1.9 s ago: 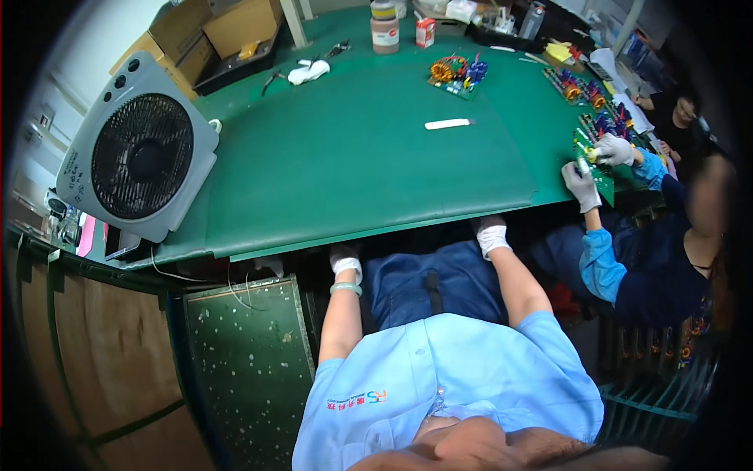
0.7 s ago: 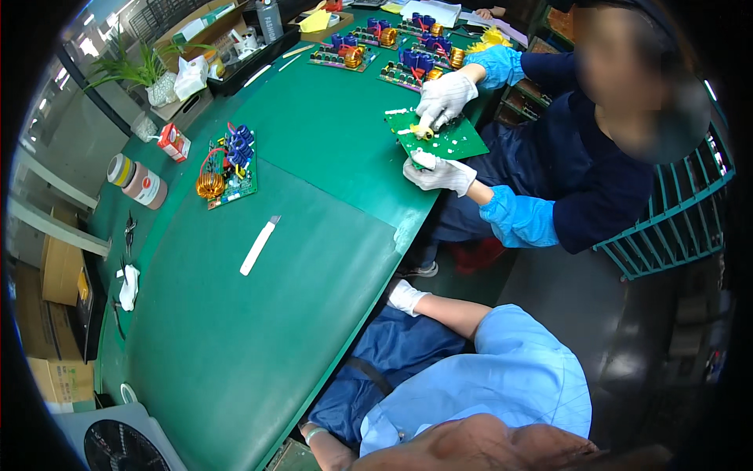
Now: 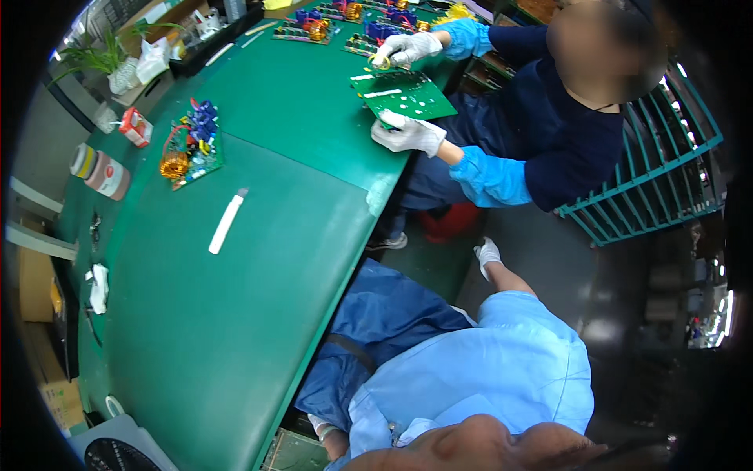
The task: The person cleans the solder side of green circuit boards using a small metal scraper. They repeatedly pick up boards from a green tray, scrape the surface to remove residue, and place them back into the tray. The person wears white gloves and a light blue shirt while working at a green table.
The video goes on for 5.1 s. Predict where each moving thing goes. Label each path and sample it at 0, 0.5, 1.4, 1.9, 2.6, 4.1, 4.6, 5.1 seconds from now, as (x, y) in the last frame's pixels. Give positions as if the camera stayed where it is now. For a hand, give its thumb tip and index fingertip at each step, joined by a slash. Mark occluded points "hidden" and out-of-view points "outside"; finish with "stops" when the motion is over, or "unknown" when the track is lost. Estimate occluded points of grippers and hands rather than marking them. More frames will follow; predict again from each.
speckled green tray with wooden underside: hidden hidden hidden outside outside (353, 444) (344, 463) outside
thin white cable: outside outside outside outside (280, 459) (261, 469) stops
left hand: (303, 405)/(304, 406) (304, 393)/(306, 395) (368, 458)/(359, 453) outside (279, 455)/(283, 442) (372, 397)/(364, 391) (369, 454)/(369, 462) outside
right hand: (473, 249)/(477, 245) (412, 279)/(413, 275) (355, 217)/(353, 217) (354, 208)/(352, 207) (343, 209)/(343, 207) (334, 212)/(336, 210) (373, 198)/(375, 198) (382, 202)/(384, 202)

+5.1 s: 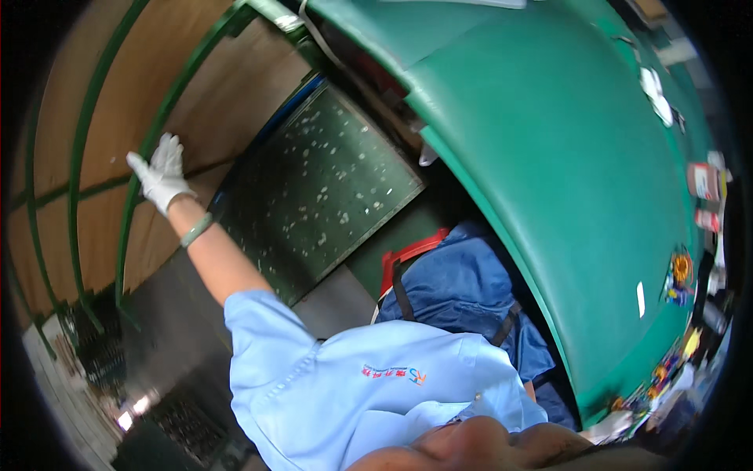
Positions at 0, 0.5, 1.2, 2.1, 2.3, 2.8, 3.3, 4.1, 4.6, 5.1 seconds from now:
green circuit board with copper coil and blue capacitors: (679, 277) (679, 277) (679, 277) (673, 272) (671, 267) (649, 267) (633, 258) (634, 257) (603, 250) (607, 252)
small metal scraper with white taped handle: (640, 300) (640, 300) (644, 290) hidden hidden (660, 288) (655, 301) (649, 303) (642, 294) (650, 299)
speckled green tray with wooden underside: (188, 168) (197, 134) hidden hidden hidden hidden (199, 144) stops
left hand: (132, 156)/(161, 143) (252, 34)/(269, 31) (637, 187)/(626, 176) (666, 240)/(676, 226) (663, 232)/(669, 218) (628, 217)/(643, 215) (632, 241)/(647, 232) (656, 198)/(646, 203) (650, 146)/(643, 154) (656, 175)/(645, 183)
right hand: (538, 351)/(536, 352) (542, 356)/(544, 355) (631, 267)/(628, 270) (636, 250)/(630, 251) (635, 261)/(628, 262) (660, 282)/(652, 273) (637, 292)/(646, 275) (640, 296)/(634, 286) (637, 284)/(632, 279) (641, 291)/(633, 287)

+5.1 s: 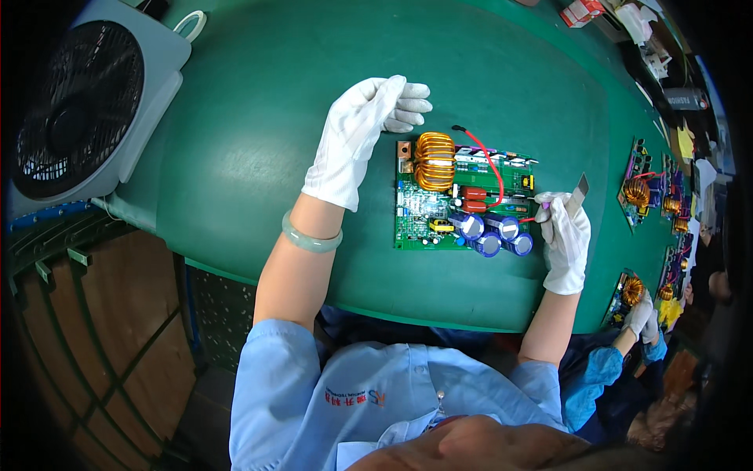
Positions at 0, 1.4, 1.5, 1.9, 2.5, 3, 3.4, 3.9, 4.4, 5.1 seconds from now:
green circuit board with copper coil and blue capacitors: (464, 195) (465, 201) (464, 207) (476, 210) (499, 220) (524, 232) (515, 223) (486, 218) stops
small metal scraper with white taped handle: (575, 200) (566, 206) (562, 208) (555, 202) (548, 199) (559, 203) (560, 199) (563, 203) (561, 200) (575, 188)
left hand: (400, 79)/(417, 93) (424, 98)/(432, 115) (435, 110)/(438, 124) (501, 215)/(506, 180) (497, 208)/(489, 187) (487, 187)/(493, 185) (438, 236)/(460, 243) (426, 229)/(462, 242) (454, 238)/(478, 228) (441, 194)/(447, 143)
right hand: (555, 199)/(543, 198) (546, 204)/(533, 208) (542, 206)/(529, 212) (537, 201)/(524, 209) (531, 200)/(520, 212) (542, 211)/(527, 218) (553, 211)/(534, 221) (555, 215)/(541, 218) (554, 208)/(536, 216) (564, 185)/(544, 181)

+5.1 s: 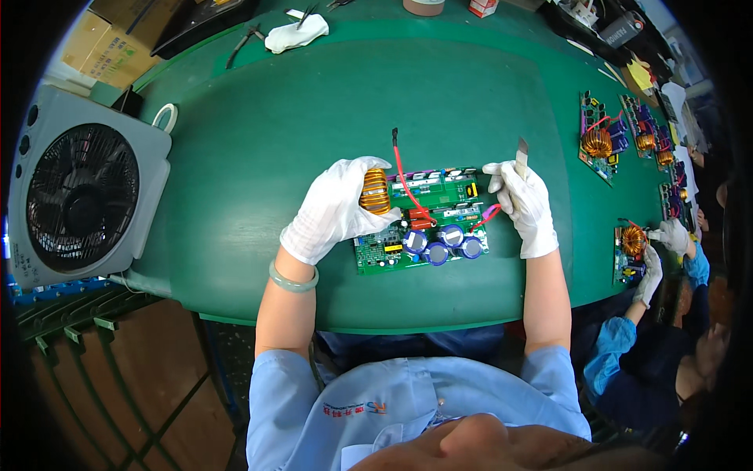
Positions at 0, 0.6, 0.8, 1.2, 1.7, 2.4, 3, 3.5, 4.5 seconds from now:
green circuit board with copper coil and blue capacitors: (420, 220) (428, 258) (429, 260) (428, 265) (427, 266) (429, 259) (429, 259) (426, 261) (419, 242)
small metal scraper with white taped handle: (520, 164) (488, 185) (445, 183) (424, 188) (422, 188) (452, 203) (483, 200) (471, 197) (468, 187)
left hand: (392, 212)/(382, 168) (406, 238)/(397, 198) (407, 236)/(395, 198) (400, 238)/(400, 197) (403, 236)/(399, 196) (408, 231)/(402, 194) (406, 232)/(402, 195) (394, 239)/(396, 198) (388, 215)/(383, 189)
right hand: (507, 166)/(490, 170) (468, 191)/(470, 190) (436, 211)/(456, 202) (421, 213)/(443, 199) (423, 206)/(439, 196) (452, 222)/(480, 209) (480, 222)/(497, 209) (467, 216)/(494, 213) (469, 225)/(477, 215)

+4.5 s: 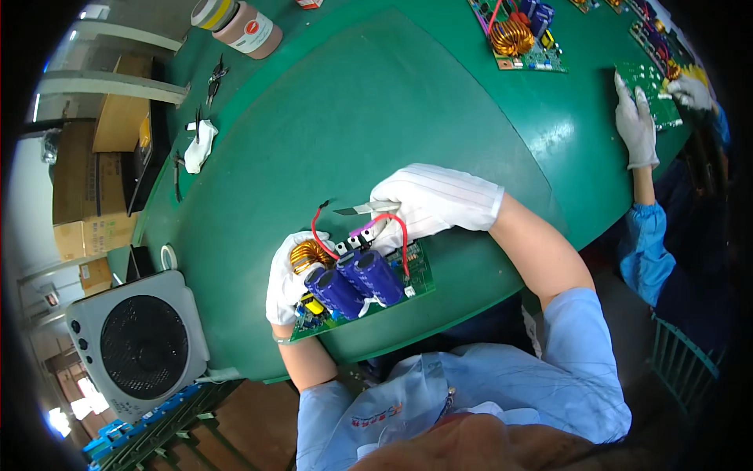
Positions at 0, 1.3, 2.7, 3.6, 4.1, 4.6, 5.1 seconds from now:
green circuit board with copper coil and blue capacitors: (356, 278) (349, 274) (382, 266) (387, 263) (381, 267) (384, 266) (356, 245)
small metal scraper with white taped handle: (367, 208) (356, 210) (511, 152) (427, 121) (428, 119) (428, 119) (455, 93)
left hand: (324, 267)/(320, 239) (319, 268)/(319, 235) (356, 272)/(332, 239) (348, 286)/(331, 246) (327, 281)/(319, 256) (360, 285)/(329, 235) (323, 279)/(320, 277)
right hand: (379, 249)/(400, 222) (375, 247)/(367, 226) (476, 151)/(456, 152) (401, 136)/(395, 139) (406, 135)/(398, 138) (405, 137)/(399, 137) (429, 99)/(418, 102)

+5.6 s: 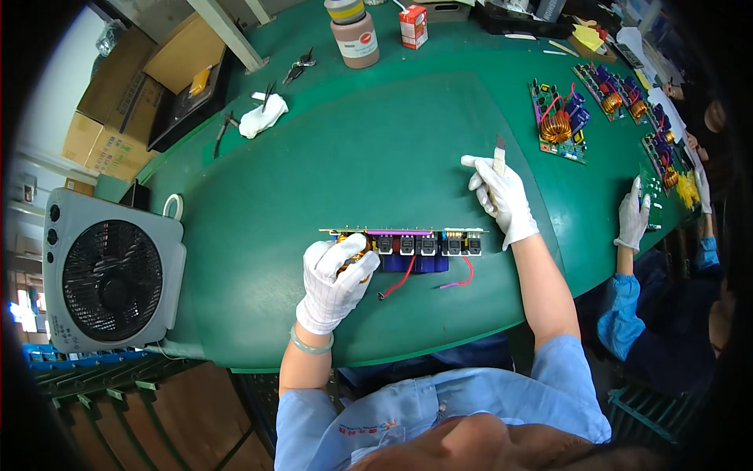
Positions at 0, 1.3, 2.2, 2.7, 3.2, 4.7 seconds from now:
green circuit board with copper coil and blue capacitors: (404, 247) (401, 243) (403, 221) (397, 251) (394, 253) (402, 253)
small metal scraper with white taped handle: (499, 159) (493, 161) (487, 161) (501, 156) (508, 217) (477, 182)
left hand: (366, 261)/(368, 261) (366, 249)/(372, 246) (363, 224)/(364, 195) (344, 241)/(334, 213) (280, 215)/(282, 203) (390, 292)/(395, 278)
right hand: (479, 160)/(467, 162) (474, 164)/(462, 166) (466, 165)/(457, 167) (479, 160)/(469, 161) (492, 240)/(481, 210) (456, 188)/(448, 176)

